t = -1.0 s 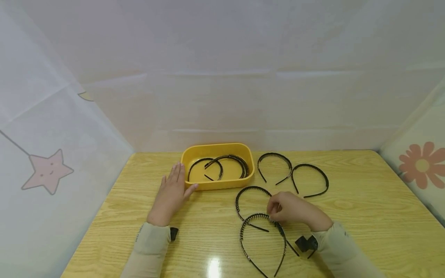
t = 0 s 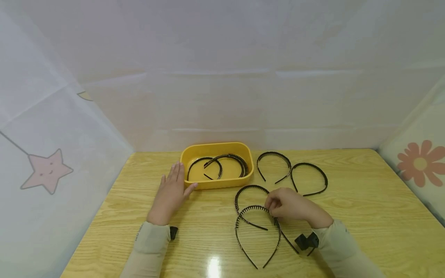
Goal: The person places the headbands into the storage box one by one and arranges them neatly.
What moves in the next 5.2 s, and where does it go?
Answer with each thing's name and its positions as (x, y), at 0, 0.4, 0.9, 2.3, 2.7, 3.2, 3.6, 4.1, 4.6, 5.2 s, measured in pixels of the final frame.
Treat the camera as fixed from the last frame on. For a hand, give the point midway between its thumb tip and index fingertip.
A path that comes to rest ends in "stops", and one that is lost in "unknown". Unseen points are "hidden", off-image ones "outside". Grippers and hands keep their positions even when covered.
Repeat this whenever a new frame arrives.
black toothed headband: (258, 233) (253, 221) (247, 202) (225, 158) (223, 159) (223, 163) (224, 164) stops
right hand: (263, 210) (261, 202) (260, 190) (239, 159) (236, 158) (233, 161) (235, 161) (241, 161) (266, 161) (299, 158)

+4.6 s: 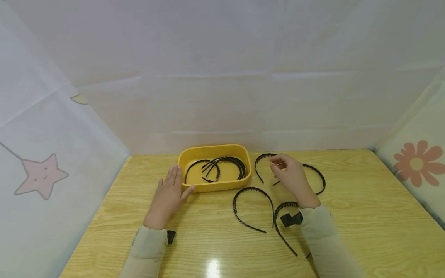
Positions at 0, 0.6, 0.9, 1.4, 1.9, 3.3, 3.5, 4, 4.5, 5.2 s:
black toothed headband: (308, 180) (308, 180) (308, 180) (308, 180) (307, 180) (299, 170) (294, 170) (283, 168) (267, 168) (241, 169)
right hand: (264, 162) (297, 159) (308, 163) (320, 174) (319, 180) (310, 167) (304, 166) (295, 163) (279, 163) (251, 166)

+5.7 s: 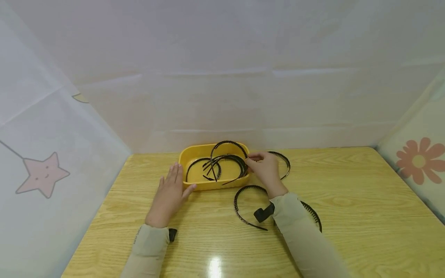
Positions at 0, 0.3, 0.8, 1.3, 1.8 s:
black toothed headband: (229, 161) (226, 155) (213, 157) (208, 162) (210, 165)
right hand: (240, 158) (237, 154) (224, 156) (218, 159) (217, 162)

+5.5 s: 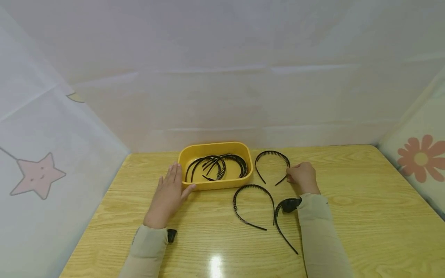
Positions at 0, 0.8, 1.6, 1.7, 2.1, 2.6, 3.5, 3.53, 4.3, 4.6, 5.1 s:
black toothed headband: (273, 167) (272, 169) (274, 163) (275, 161) (273, 155) (263, 152) (241, 151) (240, 151) (228, 157) (228, 158) (229, 163)
right hand: (282, 171) (283, 168) (287, 159) (287, 158) (286, 153) (276, 150) (253, 152) (252, 152) (239, 158) stops

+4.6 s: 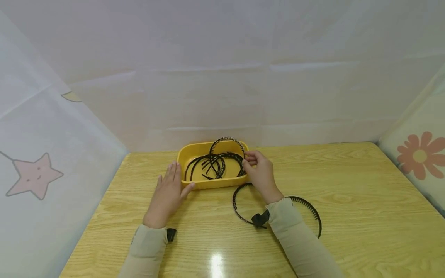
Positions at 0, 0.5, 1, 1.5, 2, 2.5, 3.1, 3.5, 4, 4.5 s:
black toothed headband: (252, 205) (252, 205) (252, 205) (252, 205) (252, 205) (252, 205) (253, 205) (250, 205) (247, 205) (241, 191)
right hand: (238, 157) (238, 159) (241, 161) (251, 165) (254, 177) (253, 186) (254, 188) (252, 187) (250, 184) (248, 174)

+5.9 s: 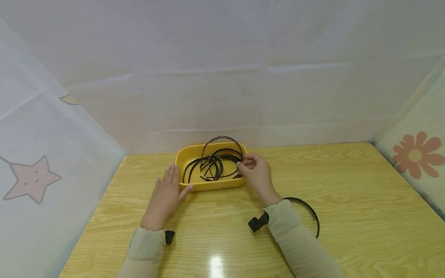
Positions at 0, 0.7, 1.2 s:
black toothed headband: (222, 158) (220, 161) (217, 166)
right hand: (234, 160) (230, 162) (227, 167)

